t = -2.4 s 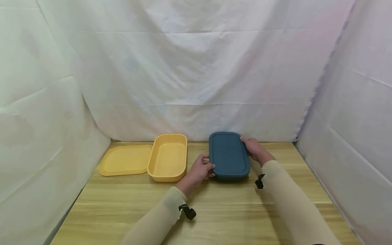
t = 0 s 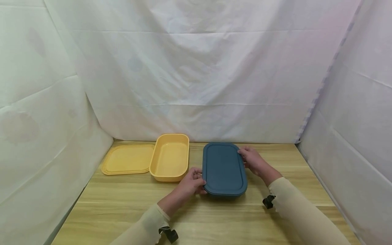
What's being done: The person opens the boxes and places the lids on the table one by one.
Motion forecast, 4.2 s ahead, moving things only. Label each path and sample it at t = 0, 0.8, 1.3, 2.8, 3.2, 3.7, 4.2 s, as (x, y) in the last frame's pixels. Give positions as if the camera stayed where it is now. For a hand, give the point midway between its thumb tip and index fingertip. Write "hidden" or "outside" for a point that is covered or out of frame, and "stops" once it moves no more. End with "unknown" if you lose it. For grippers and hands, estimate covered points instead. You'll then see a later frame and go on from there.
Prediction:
dark blue box lid: (224, 168) (222, 170) (222, 172) (220, 179) stops
dark blue box: (224, 175) (223, 177) (222, 178) (221, 184) stops
left hand: (206, 179) (204, 183) (202, 185) (200, 193) stops
right hand: (240, 152) (237, 153) (237, 154) (236, 161) stops

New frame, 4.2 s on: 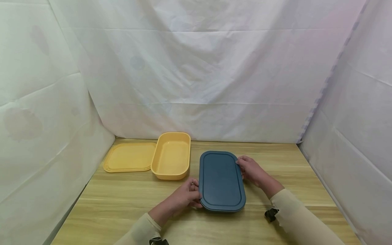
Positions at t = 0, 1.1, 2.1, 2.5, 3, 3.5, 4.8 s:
left hand: (202, 193) (209, 185) (214, 188) stops
right hand: (237, 163) (237, 162) (236, 161) (234, 158) (230, 156) stops

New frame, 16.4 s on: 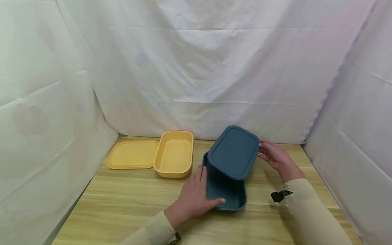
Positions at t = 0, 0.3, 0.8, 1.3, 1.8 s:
dark blue box lid: (234, 152) (237, 150) (239, 150) (240, 151) (246, 151)
right hand: (258, 142) (263, 142) (265, 142) (267, 143) (274, 141)

